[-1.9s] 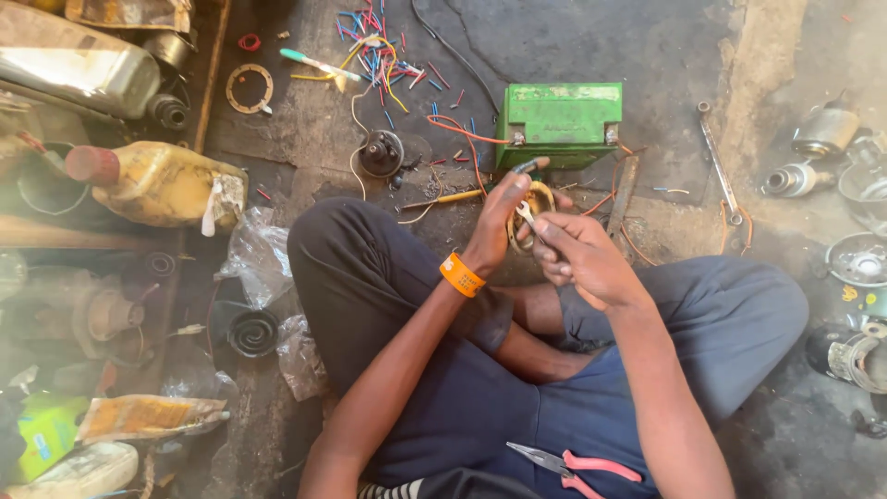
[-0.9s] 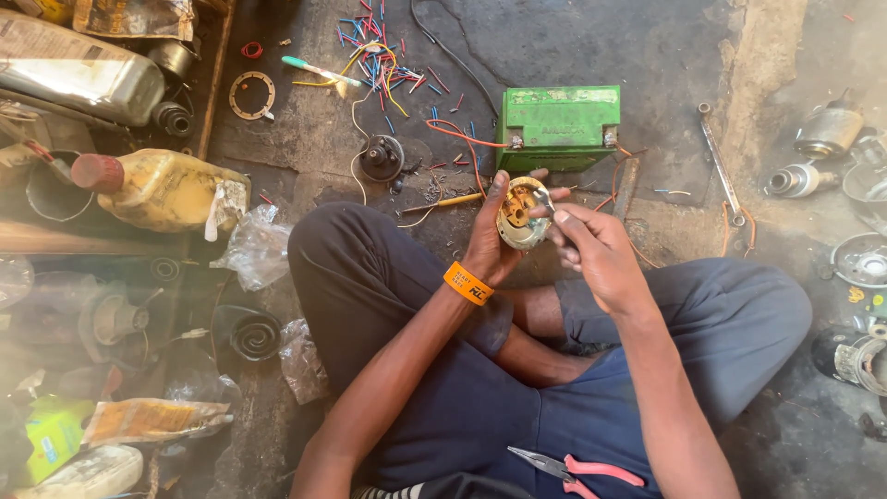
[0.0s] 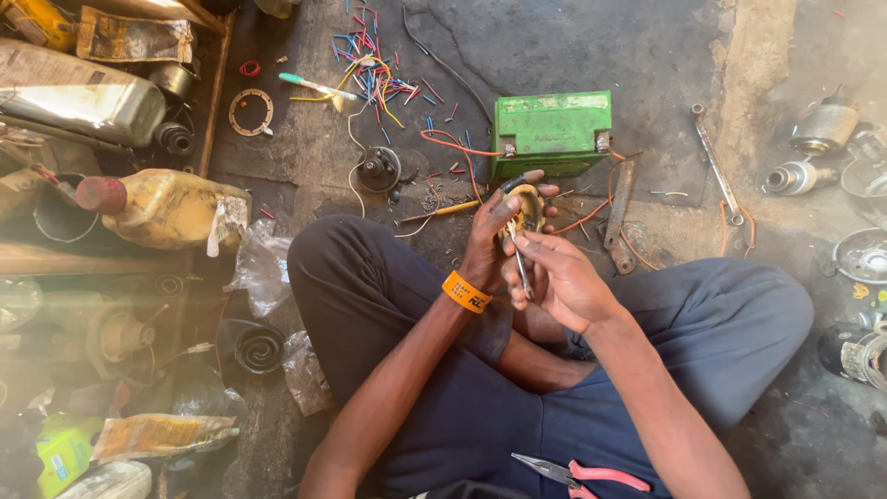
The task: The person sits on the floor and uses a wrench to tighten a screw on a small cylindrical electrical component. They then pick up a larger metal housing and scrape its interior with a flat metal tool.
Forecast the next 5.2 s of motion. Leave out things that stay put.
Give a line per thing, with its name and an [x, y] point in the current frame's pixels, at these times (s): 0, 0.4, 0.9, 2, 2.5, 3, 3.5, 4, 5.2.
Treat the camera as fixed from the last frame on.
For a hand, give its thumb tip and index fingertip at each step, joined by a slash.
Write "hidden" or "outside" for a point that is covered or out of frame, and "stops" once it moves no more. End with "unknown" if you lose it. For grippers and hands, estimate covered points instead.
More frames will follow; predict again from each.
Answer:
round brass-colored metal housing: [523, 216] [515, 215] [523, 195] [513, 216] [512, 214] [513, 209] [514, 209] [513, 208] [524, 192]
small silver wrench: [520, 261] [513, 246] [523, 242] [542, 228] [528, 234] [520, 254] [515, 258] [512, 264] [516, 247]
right hand: [525, 237]/[511, 252] [512, 240]/[501, 254] [527, 226]/[518, 241] [534, 230]/[523, 232] [520, 233]/[513, 242] [520, 230]/[507, 236] [518, 230]/[503, 236] [517, 235]/[504, 240] [511, 229]/[506, 228]

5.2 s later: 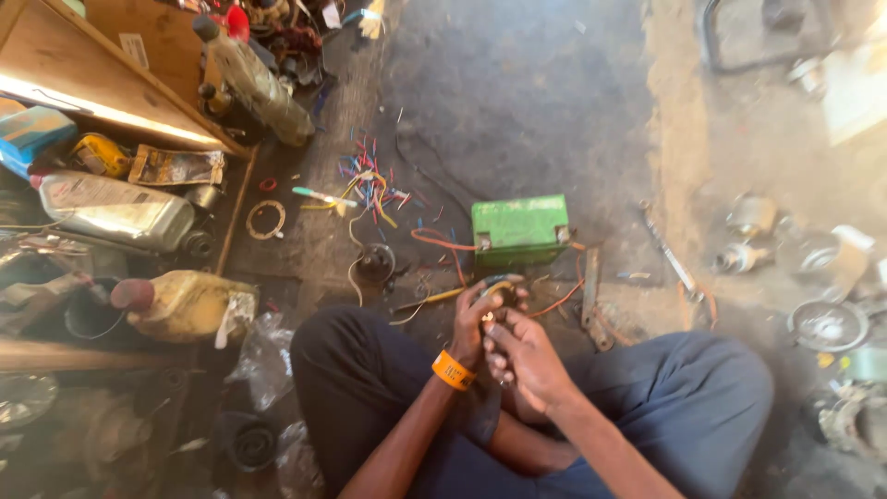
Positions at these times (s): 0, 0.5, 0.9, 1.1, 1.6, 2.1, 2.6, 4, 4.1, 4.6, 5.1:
round brass-colored metal housing: [500, 295] [485, 283] [486, 274] [488, 286] [499, 308] [495, 321] [497, 321] [522, 320] [523, 318] [498, 311] [494, 313]
small silver wrench: [496, 344] [486, 325] [482, 312] [484, 312] [496, 340] [497, 336] [497, 330] hidden hidden [518, 319] [509, 329]
left hand: [494, 298]/[514, 281] [481, 281]/[497, 265] [481, 270]/[496, 255] [481, 271]/[495, 258] [500, 292]/[506, 295] [493, 296]/[501, 292] [490, 301]/[511, 305] [540, 340]/[524, 290] [540, 338]/[524, 287] [486, 278]/[523, 285] [484, 280]/[520, 285]
right hand: [490, 328]/[487, 328] [487, 321]/[481, 312] [479, 328]/[478, 298] [482, 331]/[500, 275] [496, 375]/[522, 272] [486, 365]/[509, 267] [493, 364]/[504, 272] [517, 350]/[517, 302] [517, 348]/[516, 301] [525, 328]/[520, 335] [518, 337]/[510, 351]

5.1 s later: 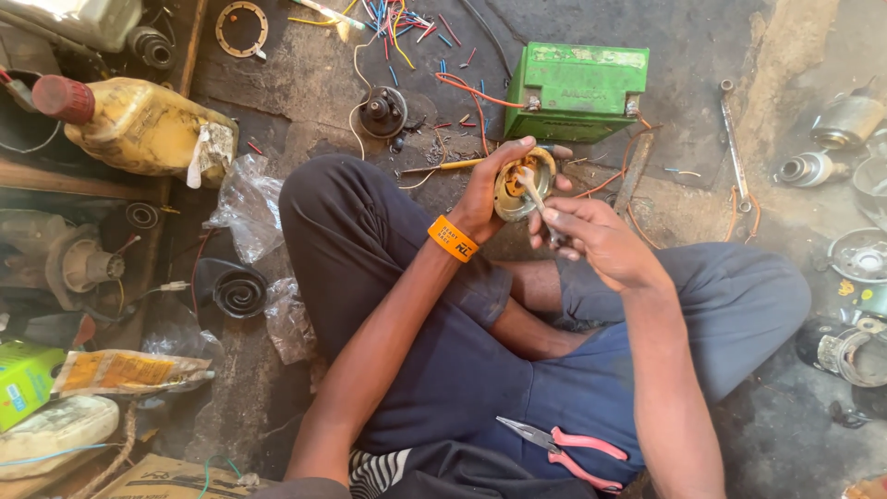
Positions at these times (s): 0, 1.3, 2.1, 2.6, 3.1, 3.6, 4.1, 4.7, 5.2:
round brass-colored metal housing: [524, 183] [521, 167] [525, 155] [545, 169] [555, 179] [555, 178] [563, 179] [572, 181] [557, 202]
small silver wrench: [541, 205] [518, 208] [533, 208] [562, 226] hidden hidden hidden hidden hidden
left hand: [521, 139]/[562, 153] [520, 144]/[545, 121] [544, 169]/[552, 126] [576, 186]/[541, 132] [578, 196]/[539, 132] [577, 191]/[546, 159] [586, 192]/[550, 164] [591, 194]/[564, 166] [563, 173]/[582, 196]
right hand: [550, 217]/[536, 231] [527, 214]/[504, 220] [539, 208]/[529, 219] [581, 184]/[562, 205] [572, 200]/[556, 172] [566, 202]/[560, 176] [550, 198]/[562, 167] [594, 180]/[587, 164] [608, 181]/[594, 175]

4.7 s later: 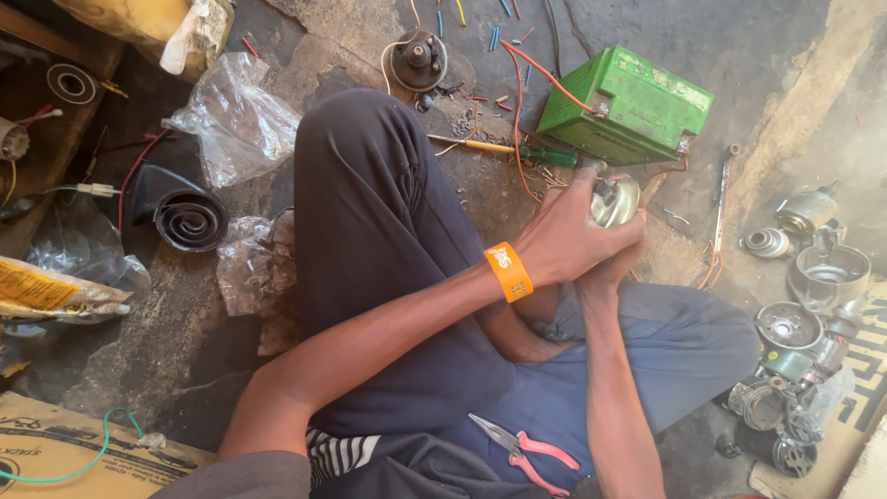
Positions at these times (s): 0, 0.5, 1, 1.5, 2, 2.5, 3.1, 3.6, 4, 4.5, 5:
round brass-colored metal housing: [614, 201] [598, 219] [590, 196] [573, 181] [582, 175] [585, 170] [583, 187] [581, 196] [585, 188] [573, 190] [578, 196]
small silver wrench: hidden hidden [602, 202] [593, 199] [674, 187] [665, 205] [660, 217] [696, 222] [642, 209] [686, 226] [613, 227]
left hand: [639, 221]/[603, 182] [618, 192]/[623, 220] [601, 141]/[613, 208] [579, 134]/[610, 176] [591, 152]/[604, 152] [595, 175]/[612, 133] [601, 169]/[610, 150] [604, 176]/[608, 151] [604, 176]/[610, 155] [593, 166]/[600, 155] [599, 180]/[599, 163]
right hand: [618, 203]/[613, 184] [652, 212]/[626, 199] [616, 202]/[611, 184] [608, 210]/[606, 220] [679, 205]/[669, 196] [681, 217]/[686, 208] [690, 212]/[678, 207] [709, 211]/[689, 202] [692, 214]/[679, 206] [715, 208]/[695, 204] [594, 221]/[597, 210]

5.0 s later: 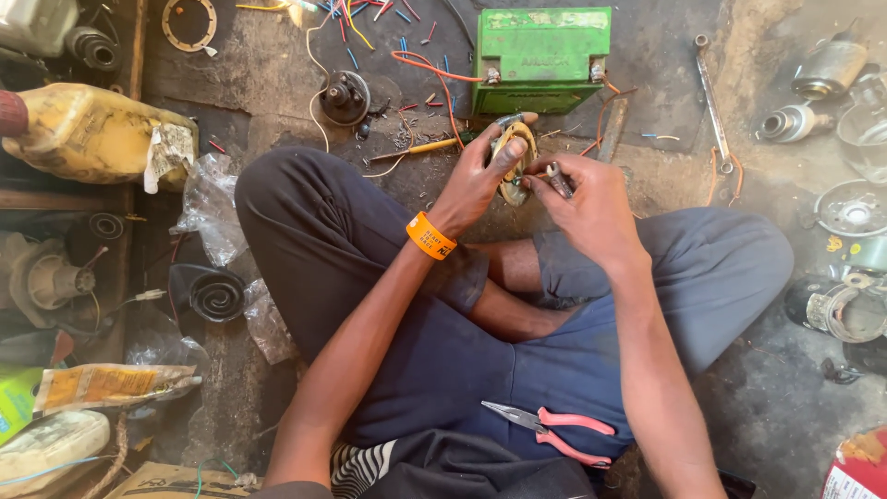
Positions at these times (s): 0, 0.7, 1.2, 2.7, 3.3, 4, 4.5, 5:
left hand: [519, 141]/[533, 121] [509, 138]/[531, 128] [504, 139]/[532, 131] [468, 111]/[513, 139] [516, 146]/[518, 102] [503, 128]/[516, 109] [517, 135]/[510, 105] [500, 124]/[514, 107]
right hand: [534, 182]/[538, 169] [525, 184]/[527, 179] [517, 185]/[518, 181] [515, 181]/[520, 154] [535, 169]/[550, 138] [535, 182]/[528, 161] [534, 181]/[539, 152] [530, 180]/[535, 160]

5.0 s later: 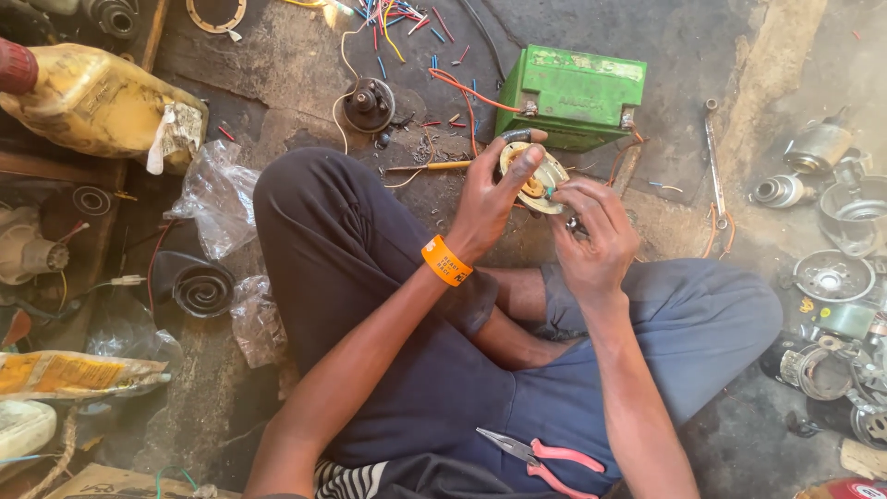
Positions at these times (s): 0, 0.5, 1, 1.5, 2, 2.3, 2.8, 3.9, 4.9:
round brass-colored metal housing: [535, 177] [526, 181] [522, 200] [524, 198] [528, 204] [530, 204] [521, 194] stops
small silver wrench: [574, 225] [567, 217] [572, 217] [596, 203] [588, 202] [594, 200] [584, 199] [562, 204] [562, 204]
left hand: [535, 154]/[543, 139] [533, 177]/[535, 155] [535, 190]/[541, 165] [536, 188]/[543, 164] [537, 191]/[542, 164] [537, 194]/[545, 171] [528, 182]/[529, 173] [531, 191]/[532, 173] [527, 182]/[527, 175]
right hand: [552, 210]/[562, 192] [563, 219]/[552, 188] [567, 218]/[559, 190] [564, 194]/[567, 183] [549, 200]/[559, 183] [556, 194]/[563, 179] [581, 195]/[568, 177] [556, 204]/[555, 191] [556, 203]/[554, 191]

